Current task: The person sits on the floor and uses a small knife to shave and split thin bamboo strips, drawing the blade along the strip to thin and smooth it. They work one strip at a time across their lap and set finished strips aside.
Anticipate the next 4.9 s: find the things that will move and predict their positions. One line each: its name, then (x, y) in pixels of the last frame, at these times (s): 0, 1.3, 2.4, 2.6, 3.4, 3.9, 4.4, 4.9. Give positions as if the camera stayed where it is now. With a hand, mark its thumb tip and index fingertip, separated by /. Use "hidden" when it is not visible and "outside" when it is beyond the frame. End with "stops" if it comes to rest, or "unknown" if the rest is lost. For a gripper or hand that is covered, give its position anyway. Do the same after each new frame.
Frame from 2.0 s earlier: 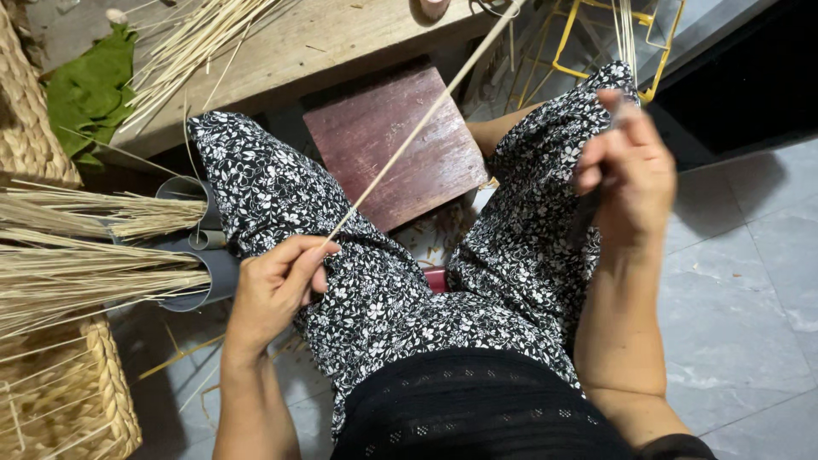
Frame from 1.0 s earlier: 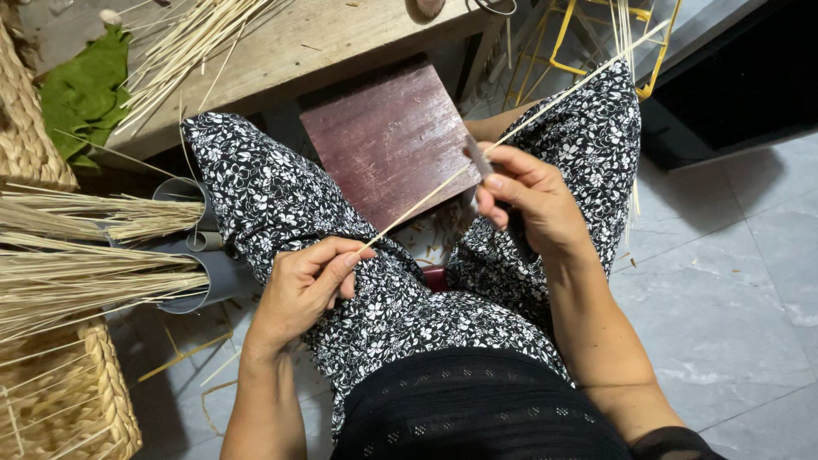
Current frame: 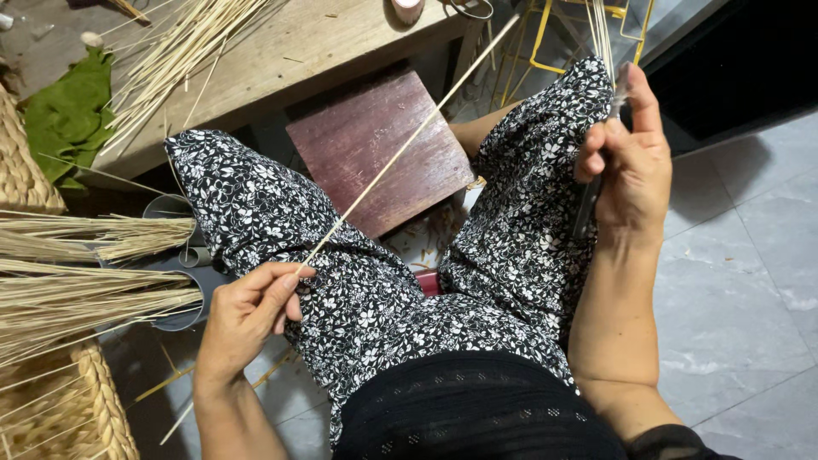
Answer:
small dark-handled knife: (601, 160) (454, 225) (455, 228) (438, 234) (589, 169) (439, 222) (535, 175) (592, 164)
thin bamboo strip: (345, 217) (373, 178) (436, 186) (430, 202) (405, 187) (422, 200) (413, 215) (374, 240)
left hand: (296, 277)/(314, 270) (397, 203)/(397, 203) (403, 228)/(418, 235) (403, 234)/(416, 237) (363, 245)/(378, 239) (380, 246)/(396, 251) (353, 262)/(368, 271) (322, 275)/(341, 282)
right hand: (605, 121)/(622, 71) (458, 229)/(450, 160) (457, 223)/(438, 191) (436, 229)/(414, 202) (590, 132)/(588, 95) (433, 218)/(411, 197) (528, 155)/(521, 123) (600, 126)/(602, 92)

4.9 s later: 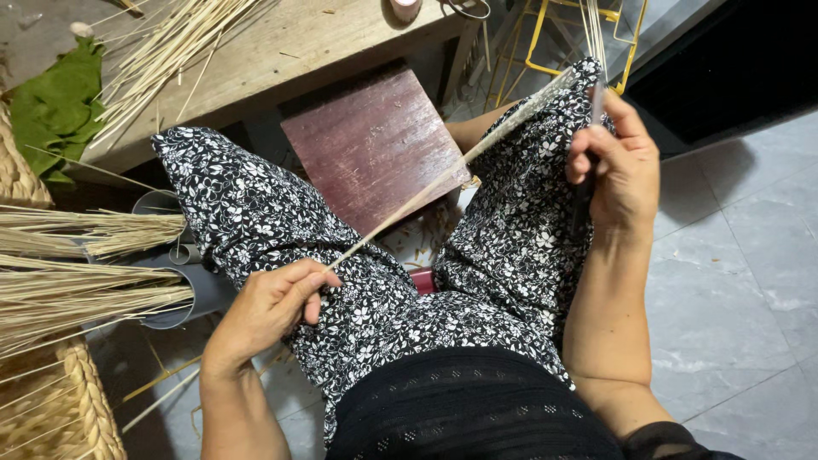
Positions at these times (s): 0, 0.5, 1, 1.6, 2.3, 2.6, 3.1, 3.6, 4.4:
small dark-handled knife: (588, 164) (548, 159) (484, 204) (462, 210) (453, 208) (500, 190) (558, 169) (606, 159) (471, 196)
thin bamboo strip: (368, 238) (313, 217) (225, 184) (462, 164) (432, 181) (449, 176) (416, 209) (377, 229) (408, 208)
left hand: (315, 274)/(334, 280) (76, 234)/(93, 222) (132, 249)/(148, 238) (419, 226)/(424, 212) (387, 225)/(393, 218) (369, 241)/(377, 233) (332, 262)/(342, 253) (305, 270)/(316, 259) (336, 261)/(350, 255)
right hand: (596, 125)/(599, 90) (549, 136)/(539, 110) (471, 182)/(453, 157) (451, 198)/(433, 166) (443, 202)/(424, 182) (496, 170)/(481, 142) (558, 145)/(548, 113) (613, 126)/(617, 88) (464, 191)/(446, 164)

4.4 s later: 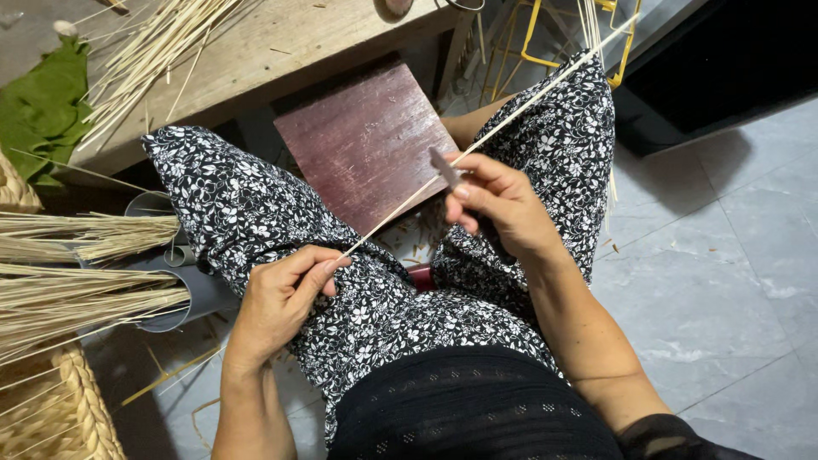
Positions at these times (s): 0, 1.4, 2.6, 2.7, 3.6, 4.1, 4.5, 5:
small dark-handled knife: (467, 194) (566, 170) (490, 187) (490, 188) (578, 160) (440, 211) (450, 205) (497, 179)
thin bamboo strip: (403, 207) (329, 220) (396, 208) (396, 208) (341, 216) (374, 219) (388, 215) (370, 230)
left hand: (331, 263)/(346, 255) (289, 265)/(302, 257) (330, 258)/(338, 251) (329, 259)/(337, 251) (289, 266)/(298, 257) (340, 266)/(346, 245) (362, 237)/(370, 230) (352, 243)/(358, 236)
right hand: (458, 189)/(440, 162) (570, 125)/(559, 97) (480, 168)/(462, 149) (483, 166)/(465, 147) (576, 122)/(572, 86) (428, 203)/(407, 181) (439, 195)/(421, 175) (486, 162)/(471, 140)

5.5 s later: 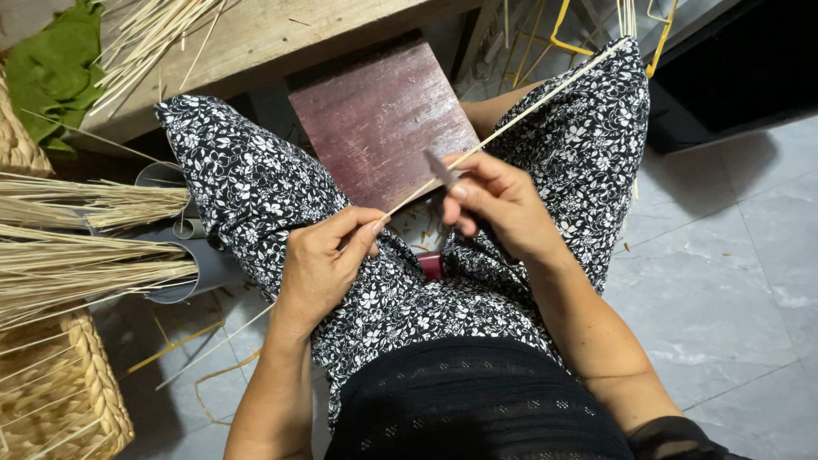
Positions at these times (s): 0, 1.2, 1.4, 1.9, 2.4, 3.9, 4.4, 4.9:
small dark-handled knife: (464, 198) (583, 154) (501, 191) (469, 188) (576, 153) (673, 97) (629, 46) (461, 124)
thin bamboo strip: (394, 211) (359, 213) (367, 207) (375, 217) (366, 217) (638, 70) hidden hidden
left hand: (378, 223)/(382, 214) (346, 224)/(353, 214) (354, 219)/(359, 208) (365, 226)/(374, 215) (359, 223)/(364, 216) (350, 136)/(355, 125) (298, 10)/outside outside
right hand: (458, 186)/(442, 168) (582, 122)/(585, 77) (504, 177)/(503, 114) (480, 195)/(452, 157) (571, 131)/(589, 78) (651, 87)/(661, 85) (620, 44)/(603, 28) (458, 138)/(440, 115)

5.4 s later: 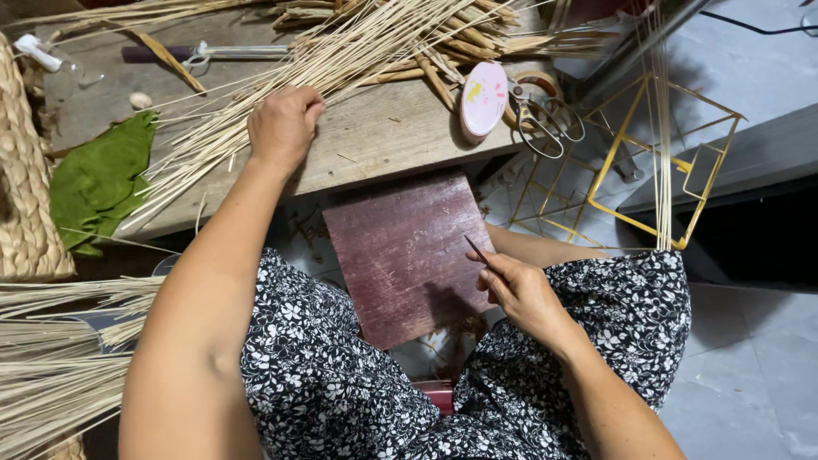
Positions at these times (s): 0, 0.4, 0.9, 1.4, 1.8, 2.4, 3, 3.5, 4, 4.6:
small dark-handled knife: (489, 266) (488, 256) (502, 245) (471, 370) (460, 364) (554, 338) (633, 326) (471, 403) (499, 380) (648, 330)
thin bamboo strip: hidden (308, 45) (365, 236) (462, 309) (468, 314) (429, 355) (356, 381) (445, 350) (483, 346) (409, 372)
left hand: (329, 99)/(322, 96) (301, 58)/(302, 50) (343, 252)/(345, 239) (374, 383)/(384, 373) (404, 369)/(410, 360) (344, 406)/(354, 399) (303, 417)/(315, 406) (401, 391)/(412, 375) (404, 402)/(413, 392) (367, 405)/(377, 392)
right hand: (483, 275)/(469, 251) (477, 262)/(465, 238) (488, 233)/(473, 219) (454, 360)/(425, 306) (449, 363)/(428, 324) (547, 323)/(538, 277) (646, 299)/(655, 252) (476, 395)/(453, 339) (493, 367)/(470, 336) (661, 295)/(659, 269)

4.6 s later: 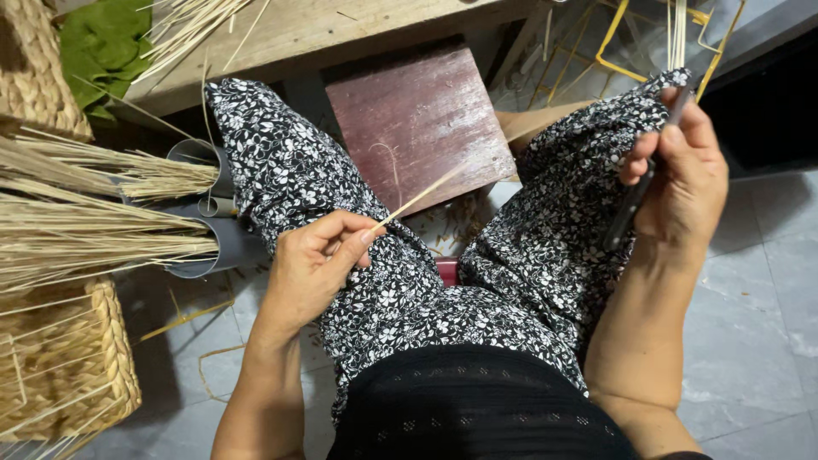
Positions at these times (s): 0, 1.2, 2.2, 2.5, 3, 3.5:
small dark-handled knife: (649, 166) (596, 176) (494, 213) (506, 207) (501, 207) (602, 176)
thin bamboo strip: (409, 204) hidden (486, 168) (494, 161) (477, 171) (452, 203)
left hand: (370, 232)/(380, 225) (258, 165)/(266, 157) (451, 212)/(460, 197) (410, 205)/(411, 185) (417, 216)/(419, 212) (377, 246)/(380, 240)
right hand: (664, 123)/(663, 100) (609, 141)/(615, 99) (492, 198)/(474, 166) (504, 189)/(489, 159) (490, 189)/(475, 164) (610, 142)/(604, 113)

